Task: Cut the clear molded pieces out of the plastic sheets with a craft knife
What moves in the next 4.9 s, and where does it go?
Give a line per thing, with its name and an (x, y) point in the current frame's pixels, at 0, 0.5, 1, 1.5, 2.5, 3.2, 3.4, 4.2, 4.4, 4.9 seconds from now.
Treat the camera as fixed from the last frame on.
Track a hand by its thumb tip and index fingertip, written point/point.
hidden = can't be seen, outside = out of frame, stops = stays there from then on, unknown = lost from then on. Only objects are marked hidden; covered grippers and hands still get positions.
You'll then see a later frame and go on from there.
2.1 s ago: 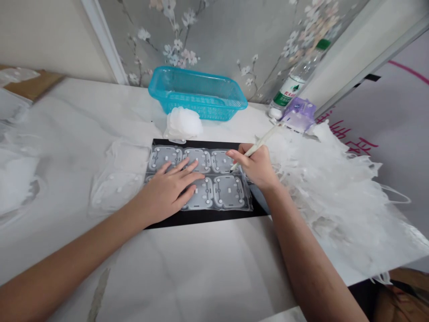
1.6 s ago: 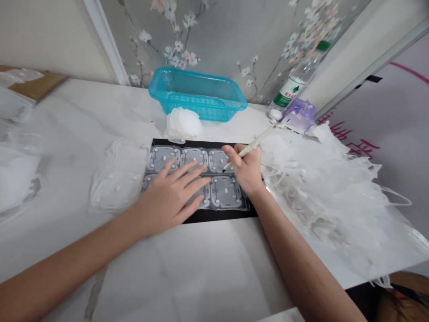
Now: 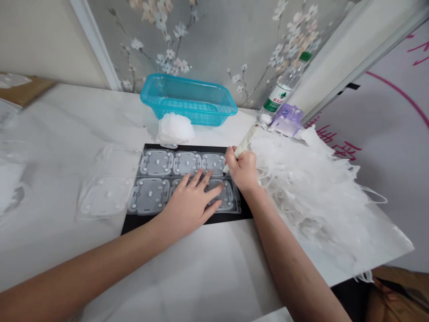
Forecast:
craft knife with pale wrapped handle: (241, 148) (245, 147) (242, 148) (242, 146) (289, 153) (186, 205) (187, 206) (187, 213) (190, 211) (197, 197)
clear molded plastic sheet: (171, 177) (171, 177) (171, 177) (171, 177) (191, 181) (178, 182) stops
clear square molded piece: (158, 163) (158, 163) (158, 163) (158, 163) (179, 165) (173, 167) stops
clear square molded piece: (188, 163) (188, 163) (188, 163) (188, 163) (204, 165) (194, 168) stops
clear square molded piece: (214, 164) (214, 164) (214, 164) (214, 164) (222, 167) (210, 168) stops
left hand: (219, 201)/(221, 187) (219, 201)/(221, 187) (219, 201)/(221, 188) (219, 201)/(221, 187) (152, 198)/(164, 184) (147, 215)/(166, 182) stops
right hand: (229, 148)/(229, 165) (235, 149)/(238, 161) (233, 150)/(236, 162) (233, 149)/(236, 162) (220, 150)/(220, 160) (155, 213)/(151, 217) (155, 212)/(151, 216) (153, 217)/(148, 220) (154, 216)/(152, 219) (165, 208)/(165, 213)

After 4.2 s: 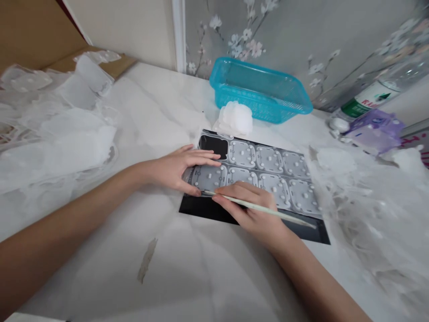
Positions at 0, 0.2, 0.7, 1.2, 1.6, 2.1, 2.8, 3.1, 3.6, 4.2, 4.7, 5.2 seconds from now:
craft knife with pale wrapped handle: (258, 207) (259, 206) (270, 194) (264, 192) (262, 196) (257, 201) (262, 199) (264, 190) (257, 195) (268, 194) (261, 187) (269, 192)
right hand: (219, 199)/(213, 201) (219, 199)/(215, 201) (230, 194)/(227, 199) (221, 195)/(219, 198) (220, 194)/(217, 196) (217, 199)/(210, 200) (222, 197)/(215, 203) (223, 192)/(219, 198) (220, 196)/(212, 200) (226, 196)/(219, 201) (224, 191)/(219, 198) (229, 196)/(223, 201)

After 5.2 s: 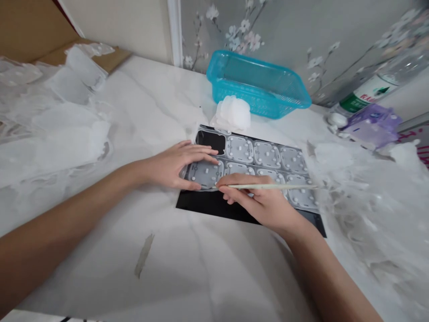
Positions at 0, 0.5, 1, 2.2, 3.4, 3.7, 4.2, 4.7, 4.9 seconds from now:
craft knife with pale wrapped handle: (265, 186) (266, 179) (270, 181) (271, 177) (272, 175) (270, 182) (272, 177) (268, 192) (272, 184)
clear molded plastic sheet: (254, 165) (254, 165) (254, 165) (254, 165) (245, 162) stops
clear square molded piece: (240, 148) (240, 148) (240, 148) (240, 148) (232, 144) stops
left hand: (204, 188)/(218, 164) (204, 189)/(218, 164) (204, 190)/(218, 164) (202, 188)/(219, 164) (200, 181)/(208, 189) (201, 184)/(207, 191) (203, 181)/(210, 188) stops
right hand: (225, 191)/(220, 196) (225, 187)/(222, 194) (230, 189)/(226, 196) (226, 186)/(225, 195) (230, 178)/(227, 187) (230, 182)/(225, 189) (230, 181)/(225, 187) (224, 186)/(220, 192) (229, 183)/(226, 190)

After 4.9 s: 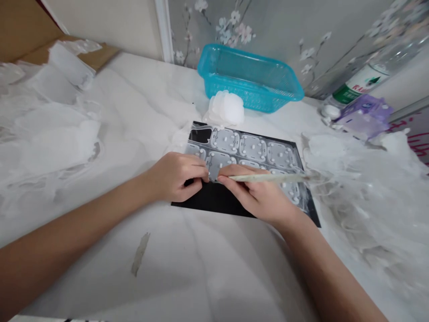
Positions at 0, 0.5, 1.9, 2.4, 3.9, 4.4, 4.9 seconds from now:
craft knife with pale wrapped handle: (264, 178) (270, 165) (299, 142) (277, 147) (335, 131) (256, 149) (261, 145)
left hand: (199, 177)/(204, 186) (198, 180)/(214, 186) (235, 206)/(247, 192) (235, 205)/(247, 193) (231, 195)/(236, 177) (236, 208)/(241, 193) (235, 207)/(232, 191)
right hand: (222, 179)/(220, 186) (228, 176)/(227, 184) (263, 144)/(263, 175) (247, 153)/(250, 178) (296, 131)/(284, 167) (243, 162)/(262, 185) (249, 159)/(266, 185)

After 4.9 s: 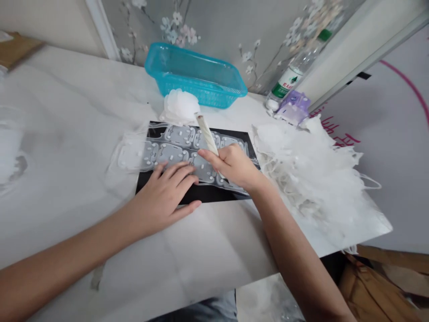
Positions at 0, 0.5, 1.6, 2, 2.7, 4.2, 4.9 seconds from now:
craft knife with pale wrapped handle: (208, 140) (330, 177) (300, 182) (307, 180) (304, 173) (278, 167) (219, 170)
clear molded plastic sheet: (192, 150) (192, 150) (192, 150) (192, 150) (192, 150) (192, 150) (185, 168)
clear square molded piece: (180, 135) (180, 135) (180, 135) (180, 135) (180, 135) (180, 135) (169, 150)
left hand: (197, 200)/(195, 186) (231, 217)/(234, 194) (230, 214)/(228, 190) (229, 214)/(229, 189) (229, 213)/(232, 192) (229, 216)/(232, 196) (171, 203)/(168, 177)
right hand: (199, 153)/(220, 174) (278, 157)/(263, 165) (246, 174)/(247, 191) (258, 174)/(257, 188) (261, 169)/(258, 180) (270, 173)/(283, 190) (168, 161)/(167, 160)

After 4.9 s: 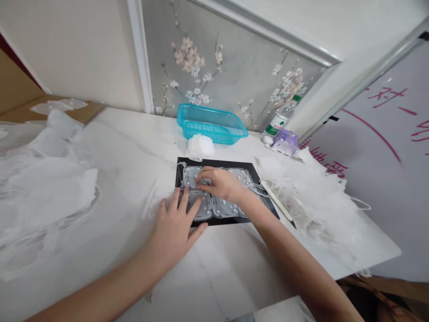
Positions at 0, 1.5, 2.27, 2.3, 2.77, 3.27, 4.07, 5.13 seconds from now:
clear square molded piece: (195, 177) (253, 122) hidden hidden hidden hidden hidden hidden
clear square molded piece: (222, 171) (222, 171) (209, 179) (210, 179) (208, 177) (275, 121) hidden hidden
clear square molded piece: (240, 177) (240, 177) (240, 177) (240, 177) (240, 177) (240, 177) (229, 190) (235, 179)
left hand: (203, 221)/(199, 199) (206, 224)/(200, 201) (188, 213)/(196, 204) (190, 213)/(199, 202) (203, 220)/(216, 208) (201, 221)/(215, 211) (197, 215)/(216, 199) (238, 214)/(238, 198)
right hand: (199, 186)/(197, 185) (266, 120)/(262, 120) (217, 190)/(216, 189) (217, 190)/(215, 188) (217, 182)/(216, 184) (282, 112)/(273, 118) (231, 203)/(227, 198) (239, 189)/(233, 189)

